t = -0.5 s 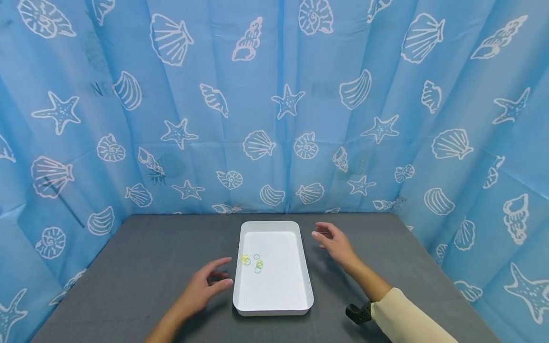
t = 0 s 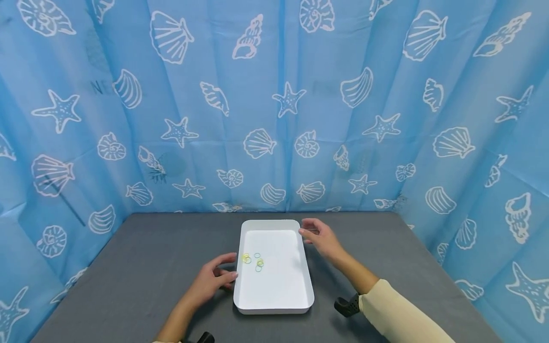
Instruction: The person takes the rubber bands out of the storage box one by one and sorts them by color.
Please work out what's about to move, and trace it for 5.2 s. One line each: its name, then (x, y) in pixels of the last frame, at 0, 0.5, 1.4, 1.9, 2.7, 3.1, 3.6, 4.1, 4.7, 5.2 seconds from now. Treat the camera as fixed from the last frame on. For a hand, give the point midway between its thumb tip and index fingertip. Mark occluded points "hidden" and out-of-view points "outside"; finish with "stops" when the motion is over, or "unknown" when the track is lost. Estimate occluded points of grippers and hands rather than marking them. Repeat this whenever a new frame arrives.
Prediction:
yellow rubber band: (260, 261) (260, 261) (260, 261) (260, 261) (260, 261) (259, 261) (260, 257) (267, 245) (287, 233) (301, 233)
right hand: (306, 227) (288, 232) (267, 247) (264, 254) (264, 262) (263, 259) (265, 255) (273, 244) (293, 231) (308, 232)

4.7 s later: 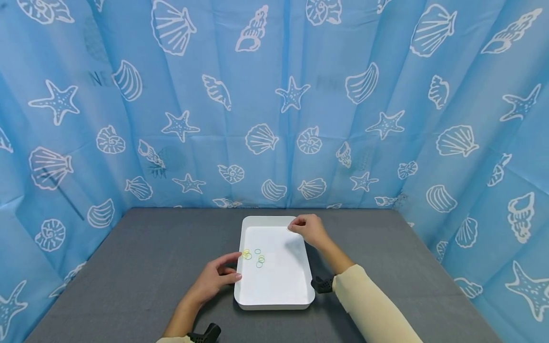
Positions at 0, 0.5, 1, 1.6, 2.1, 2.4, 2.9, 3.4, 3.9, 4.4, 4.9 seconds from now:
yellow rubber band: (288, 230) (302, 230) (312, 237) stops
right hand: (295, 228) (309, 229) (320, 235) (322, 237) (322, 238) (322, 238) (322, 235) (316, 225) (304, 221) (288, 221) (271, 232)

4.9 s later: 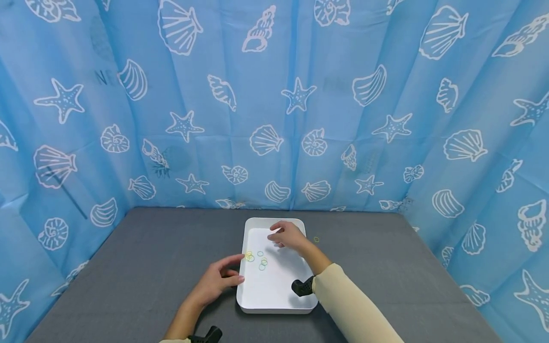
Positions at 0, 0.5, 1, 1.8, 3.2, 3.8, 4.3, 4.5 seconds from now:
green rubber band: (260, 253) (260, 253) (260, 253) (260, 253) (265, 250) (282, 235) (297, 230) (302, 232)
right hand: (274, 234) (266, 246) (264, 250) (263, 251) (272, 249) (287, 235) (304, 230) (308, 232)

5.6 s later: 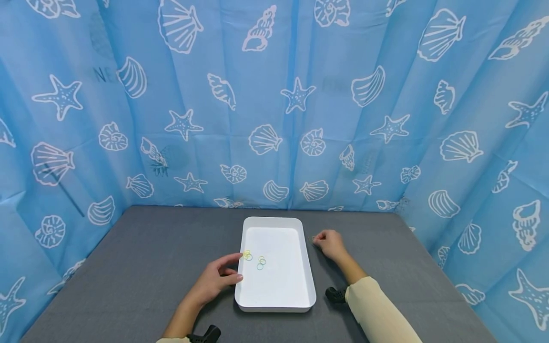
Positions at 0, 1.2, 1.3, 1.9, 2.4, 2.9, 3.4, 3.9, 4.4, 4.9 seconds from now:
green rubber band: (262, 262) (262, 262) (262, 262) (262, 262) (262, 262) (262, 262) (262, 262) (262, 261) (262, 258) (267, 242)
right hand: (321, 242) (318, 230) (316, 228) (301, 222) (286, 227) (270, 244) (266, 257) (267, 260) (267, 256) (273, 242)

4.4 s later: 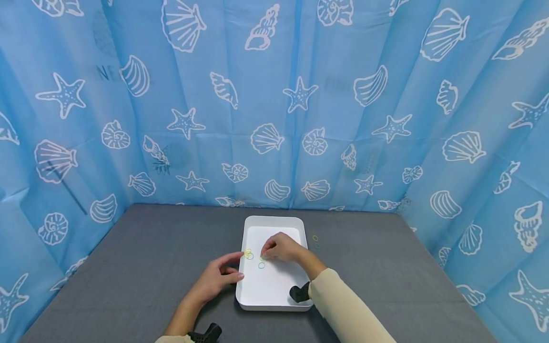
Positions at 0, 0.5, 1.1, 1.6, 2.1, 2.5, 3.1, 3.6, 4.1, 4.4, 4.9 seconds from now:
green rubber band: (263, 257) (268, 241) (287, 231) (304, 232) (314, 239) (321, 243) stops
right hand: (268, 255) (274, 241) (291, 229) (309, 231) (320, 237) (327, 242) (330, 244) (330, 244) (328, 240) (323, 231) (306, 225)

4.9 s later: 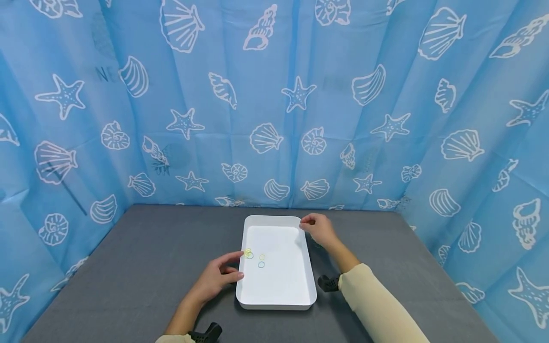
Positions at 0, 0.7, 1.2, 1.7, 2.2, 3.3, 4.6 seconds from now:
yellow rubber band: (262, 257) (262, 257) (262, 257) (262, 257) (261, 257) (265, 248) (304, 230)
right hand: (306, 225) (282, 232) (268, 247) (266, 255) (267, 257) (272, 246) (311, 229)

